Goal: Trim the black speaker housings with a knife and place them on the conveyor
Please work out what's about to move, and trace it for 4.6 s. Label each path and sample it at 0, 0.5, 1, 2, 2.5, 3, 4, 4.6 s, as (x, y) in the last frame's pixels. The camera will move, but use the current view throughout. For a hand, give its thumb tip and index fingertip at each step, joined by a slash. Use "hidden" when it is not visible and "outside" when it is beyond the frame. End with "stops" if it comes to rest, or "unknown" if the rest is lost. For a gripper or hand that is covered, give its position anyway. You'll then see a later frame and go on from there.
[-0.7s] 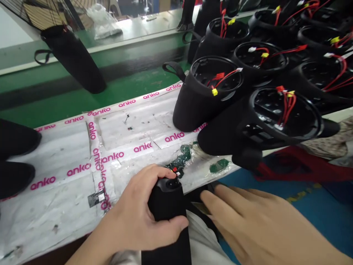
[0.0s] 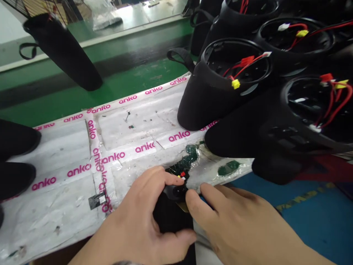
black speaker housing: (172, 217) (175, 218) (174, 217) (175, 217) (181, 225) (175, 220) (174, 217) (174, 216)
blue utility knife: (201, 202) (214, 202) (206, 201) (205, 198) (215, 215) (210, 213) (200, 209) (212, 202)
left hand: (176, 223)/(182, 185) (176, 220)/(184, 183) (178, 222)/(180, 185) (182, 219)/(183, 185) (192, 250)/(201, 192) (191, 240)/(187, 185) (191, 243)/(182, 182) (189, 244)/(182, 179)
right hand: (217, 219)/(197, 212) (220, 215)/(196, 204) (215, 215)/(191, 203) (226, 218)/(206, 217) (250, 232)/(222, 226) unknown

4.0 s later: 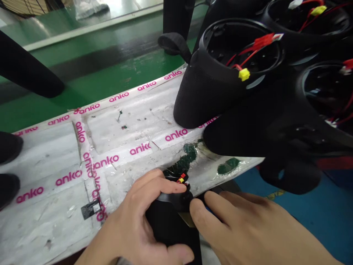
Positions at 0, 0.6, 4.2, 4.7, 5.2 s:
black speaker housing: (174, 225) (174, 224) (119, 18) stops
black speaker housing: hidden hidden outside (129, 226) (153, 247)
blue utility knife: (201, 213) (213, 206) hidden hidden (188, 244)
left hand: (193, 256)/(181, 188) (191, 258)/(180, 185) outside (139, 239)/(105, 183) (156, 239)/(134, 206)
right hand: (199, 210)/(193, 208) (223, 216)/(203, 216) unknown

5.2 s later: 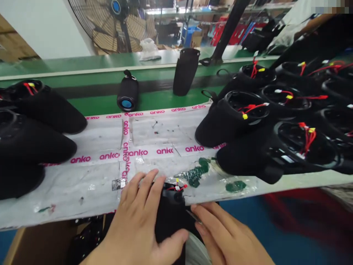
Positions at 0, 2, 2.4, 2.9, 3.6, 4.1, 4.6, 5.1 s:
black speaker housing: (170, 217) (163, 220) (158, 214) (138, 214) (172, 214) (171, 206) stops
blue utility knife: (199, 219) (199, 221) (190, 206) (172, 208) (206, 218) (200, 206) stops
left hand: (169, 220)/(164, 180) (165, 222)/(166, 186) (158, 222)/(153, 176) (156, 240)/(136, 176) (168, 209)/(173, 179) (172, 216)/(179, 187) (173, 213)/(182, 186) (174, 215)/(185, 189)
right hand: (205, 224)/(188, 207) (217, 225)/(191, 207) (180, 204)/(178, 201) (147, 233)/(153, 202) (192, 203)/(189, 196) (200, 206)/(188, 201) (198, 205)/(189, 207) (202, 207)/(192, 206)

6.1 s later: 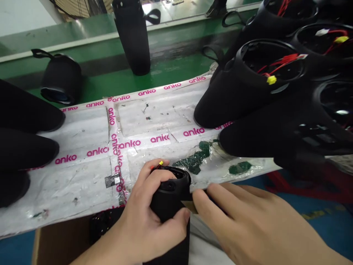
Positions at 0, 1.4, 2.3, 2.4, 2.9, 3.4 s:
black speaker housing: (170, 206) (172, 204) (169, 206) (168, 205) (152, 210) (138, 206)
blue utility knife: (207, 202) (199, 196) (208, 186) (213, 194) (191, 198) (167, 207)
left hand: (176, 204)/(182, 186) (176, 203)/(183, 185) (177, 197)/(185, 178) (172, 196)/(177, 179) (145, 195)/(150, 166) (147, 209)/(127, 165)
right hand: (222, 209)/(194, 202) (213, 201)/(197, 208) (227, 209)/(209, 210) (241, 212)/(219, 210) (164, 214)/(166, 174) (142, 228)/(141, 181)

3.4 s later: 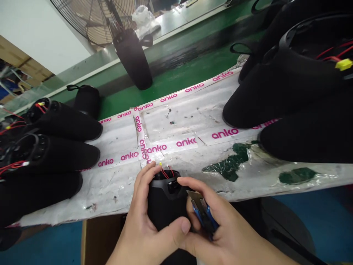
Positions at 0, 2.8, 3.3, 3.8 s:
black speaker housing: (134, 59) (108, 53) (117, 115) (188, 215)
black speaker housing: (167, 210) (251, 8) stops
blue utility knife: (204, 214) hidden hidden (231, 215)
left hand: (182, 213)/(158, 169) (112, 46)/(103, 45) (120, 93)/(115, 94) (198, 218)/(176, 181)

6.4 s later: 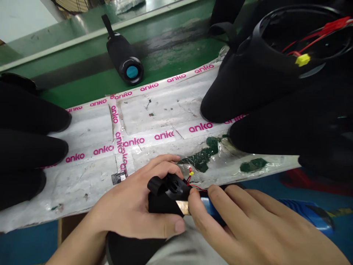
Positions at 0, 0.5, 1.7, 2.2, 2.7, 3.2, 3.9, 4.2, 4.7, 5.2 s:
black speaker housing: (152, 221) (155, 213) (159, 208) (151, 210) (160, 207) (166, 203) (166, 201) (170, 203) (174, 208) (165, 211)
blue utility knife: (218, 210) (214, 202) hidden (201, 205) (201, 193) (200, 189) (204, 189) (206, 189) (205, 182) (215, 198)
left hand: (187, 238)/(188, 186) (192, 228)/(186, 192) (183, 211)/(189, 185) (176, 195)/(170, 169) (174, 194)/(167, 169) (174, 192)/(174, 170) (179, 187)/(174, 167) (181, 187)/(178, 169) (184, 185)/(184, 168) (176, 184)/(167, 165)
right hand: (213, 210)/(192, 198) (192, 201)/(188, 187) unknown

